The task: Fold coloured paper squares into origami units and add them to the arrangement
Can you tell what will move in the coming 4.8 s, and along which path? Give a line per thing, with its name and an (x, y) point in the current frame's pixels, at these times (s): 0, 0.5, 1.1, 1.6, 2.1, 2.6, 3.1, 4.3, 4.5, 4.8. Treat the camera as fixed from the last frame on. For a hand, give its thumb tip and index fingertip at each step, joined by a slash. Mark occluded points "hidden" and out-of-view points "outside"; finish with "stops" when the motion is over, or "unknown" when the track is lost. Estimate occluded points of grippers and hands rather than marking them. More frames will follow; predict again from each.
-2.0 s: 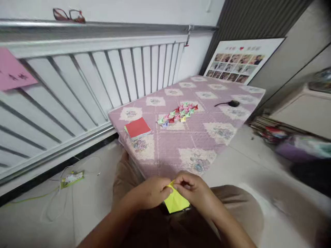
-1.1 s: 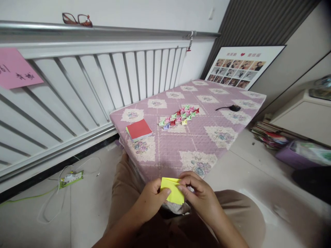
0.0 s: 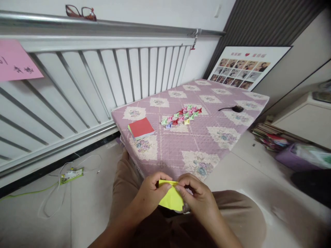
yellow origami paper: (171, 196) (171, 195) (175, 192) (178, 194) (176, 194) (176, 194) (175, 194) (177, 201) stops
left hand: (168, 186)/(171, 183) (166, 184)/(168, 183) (168, 185)/(171, 182) (173, 186)/(173, 187) (167, 184)/(161, 182) (166, 183)/(163, 183) (166, 183)/(164, 183) (169, 187)/(169, 188) (169, 187)/(169, 188) (169, 187)/(168, 185)
right hand: (178, 184)/(180, 191) (176, 185)/(179, 172) (179, 189)/(177, 193) (178, 190)/(179, 195) (186, 193)/(181, 193) (186, 192)/(184, 195) (185, 190)/(186, 198) (179, 186)/(180, 194) stops

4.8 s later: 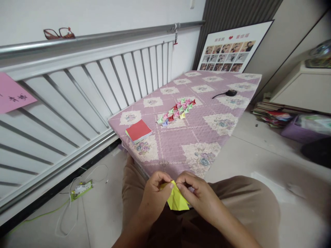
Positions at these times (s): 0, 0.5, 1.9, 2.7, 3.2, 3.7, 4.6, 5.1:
yellow origami paper: (176, 198) (176, 197) (180, 192) (176, 176) (183, 174) (181, 172) stops
left hand: (170, 184)/(169, 183) (170, 185)/(170, 181) (175, 191)/(172, 195) (172, 173)/(172, 177) (176, 171)/(176, 174) (172, 170)/(172, 169) (186, 195)/(185, 179) (185, 193)/(186, 178)
right hand: (178, 182)/(181, 192) (176, 182)/(179, 190) (182, 174)/(181, 179) (177, 172)/(174, 171) (186, 167)/(183, 168) (184, 166)/(182, 164) (193, 175)/(192, 172) (189, 170)/(187, 166)

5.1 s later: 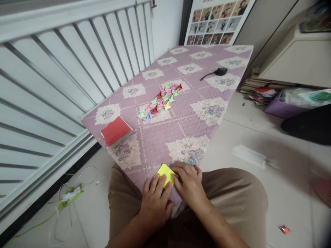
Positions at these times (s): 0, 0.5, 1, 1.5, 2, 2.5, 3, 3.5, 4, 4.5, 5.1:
left hand: (171, 201)/(171, 183) (173, 202)/(171, 183) (172, 202)/(170, 184) (157, 177)/(159, 171) (158, 177)/(159, 177) (156, 181)/(158, 180) (158, 189)/(163, 182) (156, 193)/(161, 182) (166, 188)/(159, 182) stops
right hand: (174, 174)/(172, 169) (167, 169)/(163, 165) (168, 172)/(169, 173) (167, 173)/(169, 174) (170, 175)/(170, 175) (172, 179)/(171, 180) (177, 186)/(170, 181) (173, 190)/(168, 185) (172, 176)/(169, 164) (171, 176)/(171, 174) (171, 185)/(169, 183)

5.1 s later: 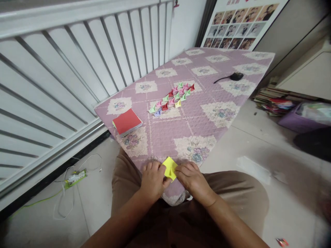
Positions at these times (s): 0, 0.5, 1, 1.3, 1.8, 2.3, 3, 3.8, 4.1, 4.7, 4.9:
left hand: (169, 179)/(165, 170) (169, 178)/(166, 170) (170, 180)/(173, 170) (170, 179)/(171, 174) (167, 187)/(174, 179) (161, 168)/(164, 161) (166, 170)/(164, 165) (163, 163)/(165, 162) (165, 167)/(164, 167) (161, 176)/(161, 177) (161, 175)/(161, 176)
right hand: (176, 175)/(174, 174) (177, 174)/(174, 175) (180, 181)/(175, 178) (175, 179)/(170, 173) (175, 172)/(176, 172) (174, 169)/(176, 162) (174, 171)/(176, 163) (172, 164)/(174, 167) (174, 166)/(173, 167) (175, 175)/(175, 175) (176, 175)/(176, 175)

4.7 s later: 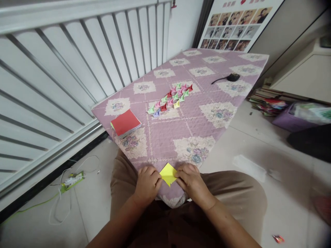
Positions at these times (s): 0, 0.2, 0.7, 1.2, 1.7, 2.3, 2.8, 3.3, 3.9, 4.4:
left hand: (161, 178)/(161, 179) (161, 177)/(161, 178) (160, 175)/(161, 177) (161, 173)/(158, 175) (160, 172)/(158, 172) (165, 175)/(170, 170) (165, 177)/(170, 171) (165, 176)/(169, 169) (162, 184)/(166, 176) (169, 193)/(169, 175)
right hand: (175, 177)/(175, 177) (176, 176)/(176, 176) (169, 176)/(170, 176) (170, 171)/(175, 174) (170, 170)/(176, 173) (170, 170)/(176, 170) (182, 169)/(181, 169) (172, 181)/(168, 174) (170, 182)/(167, 175) (175, 179)/(170, 175)

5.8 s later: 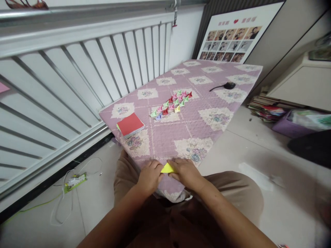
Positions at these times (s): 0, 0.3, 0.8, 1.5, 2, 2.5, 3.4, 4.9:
yellow origami paper: (168, 169) (168, 169) (167, 166) (164, 165) (164, 172) (161, 176) (163, 181) (180, 196)
left hand: (162, 174)/(163, 169) (163, 173)/(164, 170) (163, 168)/(165, 167) (162, 165)/(162, 168) (159, 167)/(160, 172) (157, 169)/(161, 172) (158, 174)/(159, 178) (177, 195)/(169, 186)
right hand: (171, 173)/(168, 161) (171, 173)/(168, 162) (168, 168)/(169, 166) (164, 163)/(162, 168) (165, 167)/(162, 170) (161, 175)/(160, 172) (169, 183)/(161, 182) (180, 192)/(180, 194)

